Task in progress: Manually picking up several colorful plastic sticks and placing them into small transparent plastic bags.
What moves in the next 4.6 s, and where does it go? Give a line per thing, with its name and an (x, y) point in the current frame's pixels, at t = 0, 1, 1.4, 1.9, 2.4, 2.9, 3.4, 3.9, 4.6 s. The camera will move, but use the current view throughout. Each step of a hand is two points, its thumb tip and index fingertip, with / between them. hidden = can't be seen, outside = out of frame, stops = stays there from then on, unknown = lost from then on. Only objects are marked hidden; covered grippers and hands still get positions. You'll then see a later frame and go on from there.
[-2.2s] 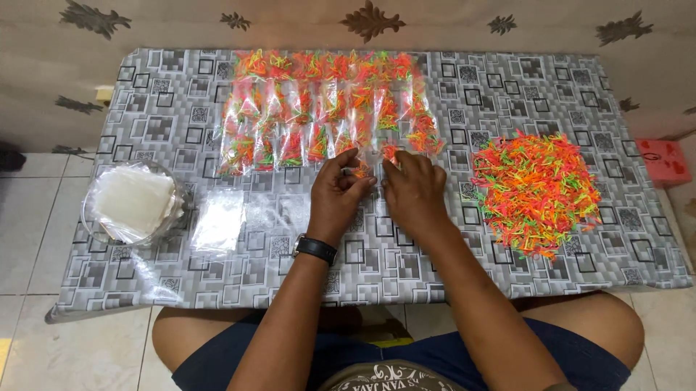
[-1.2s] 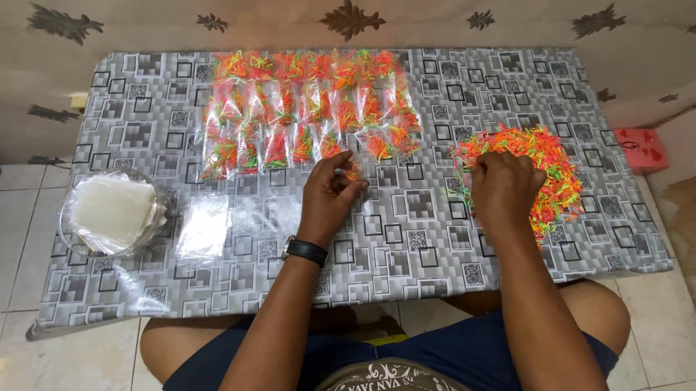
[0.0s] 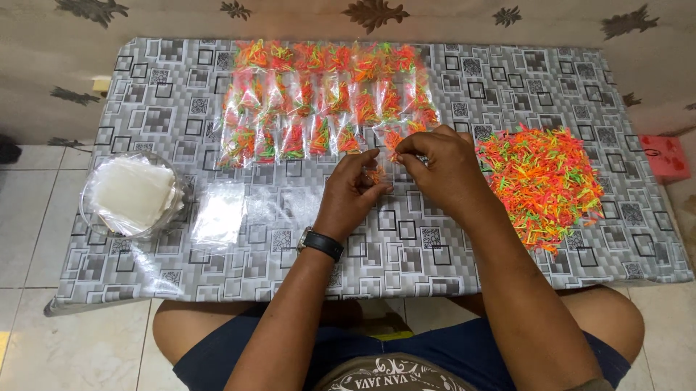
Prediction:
small clear bag of colorful sticks: (374, 173) (354, 154) (364, 164) (393, 201) (368, 176) (363, 168) (359, 161) (352, 157) (352, 160)
filled clear bag of colorful sticks: (391, 137) (391, 137) (391, 137) (391, 137) (390, 136) (390, 136) (389, 135) (378, 126) (388, 131)
pinch of colorful plastic sticks: hidden hidden hidden (484, 172) (386, 156) (372, 150) hidden hidden hidden
left hand: (390, 186)/(378, 152) (366, 167)/(342, 137) (376, 177)/(359, 141) (405, 212)/(394, 175) (382, 191)/(367, 154) (377, 182)/(359, 147) (367, 177)/(347, 145) (360, 172)/(337, 145) (361, 172)/(338, 145)
right hand: (404, 158)/(399, 156) (379, 164)/(371, 144) (494, 182)/(509, 166) (483, 181)/(488, 173) (389, 164)/(386, 155) (384, 151)/(378, 148) (385, 161)/(386, 145) (362, 173)/(361, 163) (372, 192)/(367, 176)

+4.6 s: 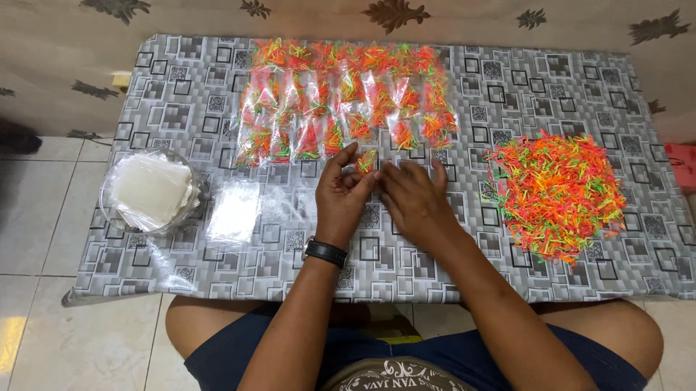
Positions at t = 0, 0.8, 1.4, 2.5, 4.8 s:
small clear bag of colorful sticks: (367, 162) (377, 167) (385, 173) (326, 162) (358, 166)
left hand: (376, 174)/(353, 146) (386, 181)/(368, 151) (393, 189)/(378, 155) (338, 166)/(309, 147) (369, 172)/(352, 148)
right hand: (385, 194)/(381, 178) (464, 205)/(462, 194) (500, 188)/(503, 180) (351, 182)/(353, 151) unknown

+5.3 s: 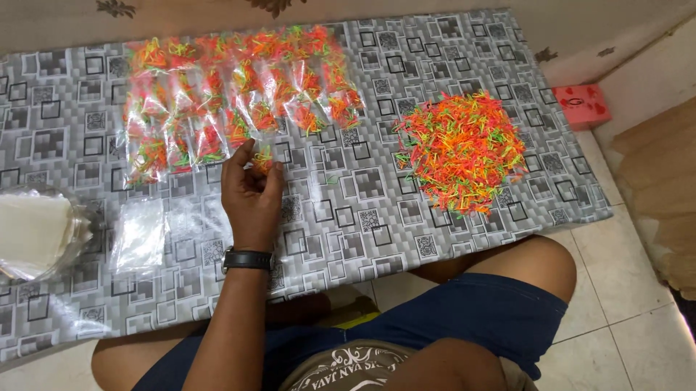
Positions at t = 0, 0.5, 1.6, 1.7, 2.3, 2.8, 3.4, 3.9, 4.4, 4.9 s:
small clear bag of colorful sticks: (262, 160) (251, 164) (288, 168) (292, 170) stops
pinch of colorful plastic sticks: hidden hidden (392, 151) (361, 146) (307, 147) (305, 160) hidden hidden hidden hidden
pinch of colorful plastic sticks: hidden hidden hidden hidden hidden hidden hidden hidden (323, 136) (303, 157)
left hand: (278, 164)/(252, 140) (266, 168)/(238, 145) (302, 181)/(276, 144) (304, 183)/(278, 146) (303, 183)/(279, 147) (306, 185)/(282, 148) stops

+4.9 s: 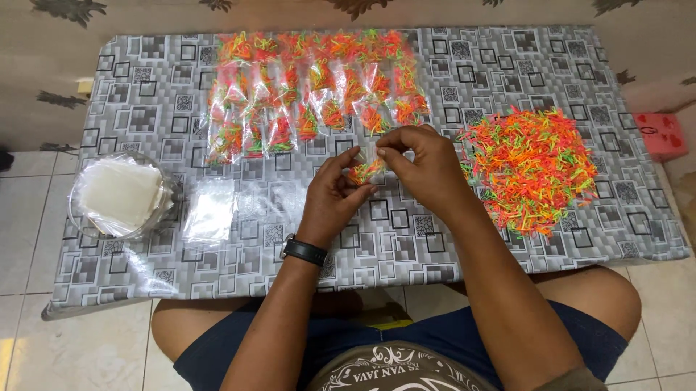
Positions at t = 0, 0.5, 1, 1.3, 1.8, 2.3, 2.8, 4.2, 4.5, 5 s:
small clear bag of colorful sticks: (365, 169) (355, 158) (343, 165) (347, 169) (365, 175) (368, 175) (367, 176) (336, 141) (340, 115) (340, 115)
pinch of colorful plastic sticks: hidden hidden hidden (395, 173) (376, 147) (396, 155) (373, 170) hidden hidden hidden
left hand: (373, 188)/(355, 149) (358, 177)/(344, 154) (344, 169)/(339, 160) (356, 175)/(347, 168) (373, 189)/(370, 176) (370, 187)/(371, 178) (373, 189)/(373, 177) (349, 149)/(335, 137) (350, 123)/(321, 98) (380, 169)/(369, 140)
right hand: (385, 154)/(378, 148) (373, 182)/(368, 169) (389, 185)/(378, 175) (403, 175)/(398, 167) (383, 150)/(375, 141) (402, 158)/(398, 150) (384, 165)/(367, 161) (385, 184)/(400, 162) stops

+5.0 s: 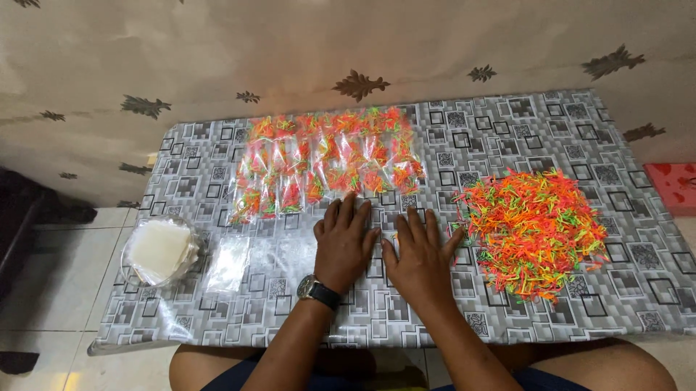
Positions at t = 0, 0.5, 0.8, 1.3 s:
left hand: (378, 229)/(369, 203) (381, 232)/(373, 201) (380, 234)/(373, 203) (365, 235)/(363, 208)
right hand: (387, 240)/(398, 220) (384, 241)/(395, 221) (387, 241)/(402, 222) (377, 251)/(389, 227)

